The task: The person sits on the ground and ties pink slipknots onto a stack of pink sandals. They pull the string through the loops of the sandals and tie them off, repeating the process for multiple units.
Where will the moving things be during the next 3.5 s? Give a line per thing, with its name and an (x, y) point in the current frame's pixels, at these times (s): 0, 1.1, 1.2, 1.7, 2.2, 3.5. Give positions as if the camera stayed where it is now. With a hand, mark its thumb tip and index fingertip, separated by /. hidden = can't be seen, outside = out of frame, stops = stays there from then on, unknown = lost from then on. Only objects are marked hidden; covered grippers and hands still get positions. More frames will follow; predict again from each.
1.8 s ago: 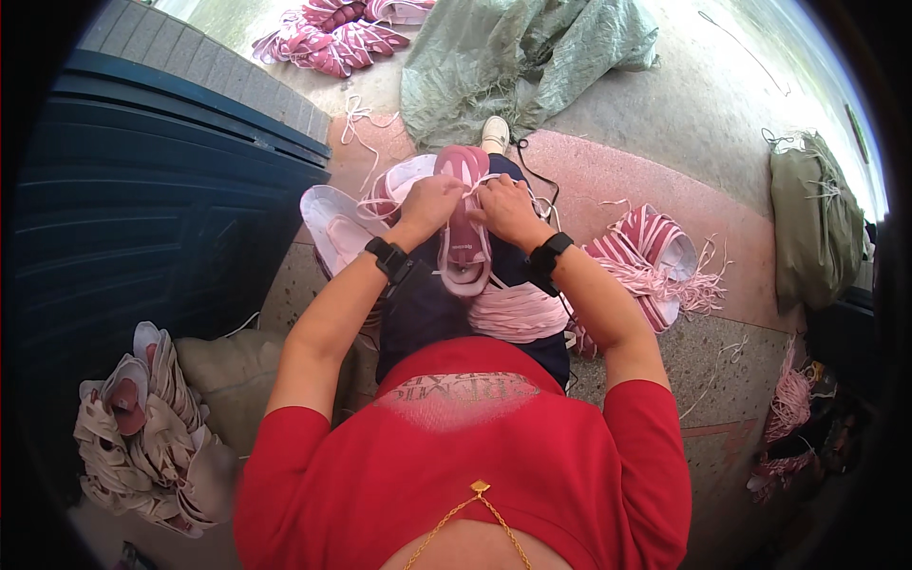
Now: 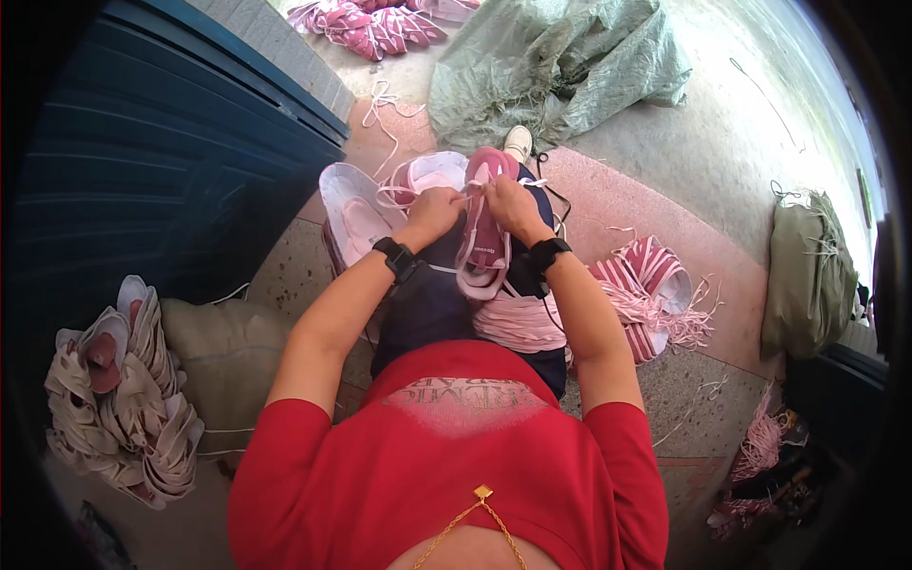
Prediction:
pale pink shoelace: (475, 190) (478, 197) (480, 198) (496, 206) (507, 207) (507, 234)
left hand: (463, 200)/(460, 202) (471, 211)/(476, 201) (469, 209)/(476, 201) (476, 240)/(483, 221) (513, 226)/(518, 225) (476, 193)/(476, 185)
right hand: (483, 188)/(494, 191) (477, 202)/(486, 206) (476, 203)/(487, 207) (493, 264)/(500, 263) (523, 214)/(510, 219) (750, 107)/(699, 83)

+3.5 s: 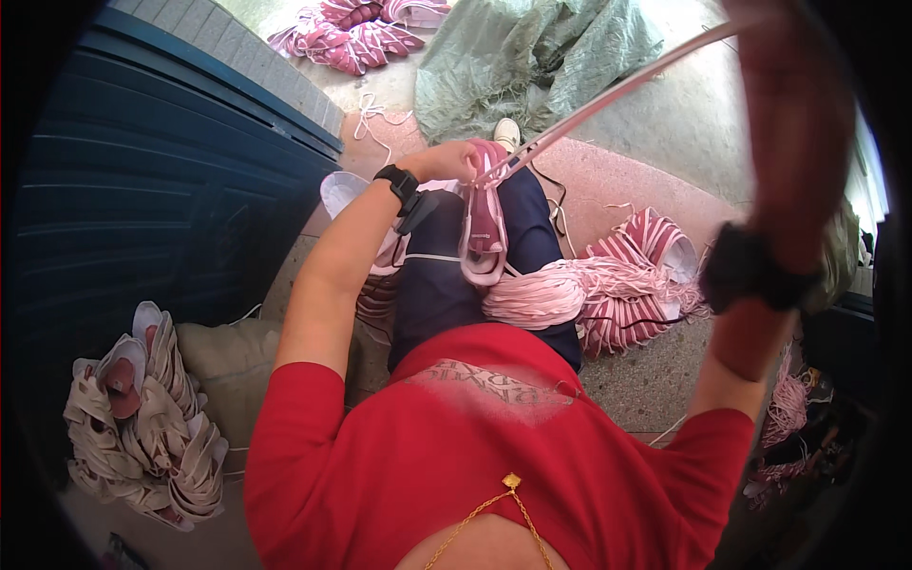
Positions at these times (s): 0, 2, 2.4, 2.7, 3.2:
pale pink shoelace: (499, 174) (485, 188) stops
left hand: (480, 179)/(479, 173) (127, 196)/(126, 210) (366, 150)/(366, 163) (464, 189)/(467, 197) (463, 197)/(461, 202)

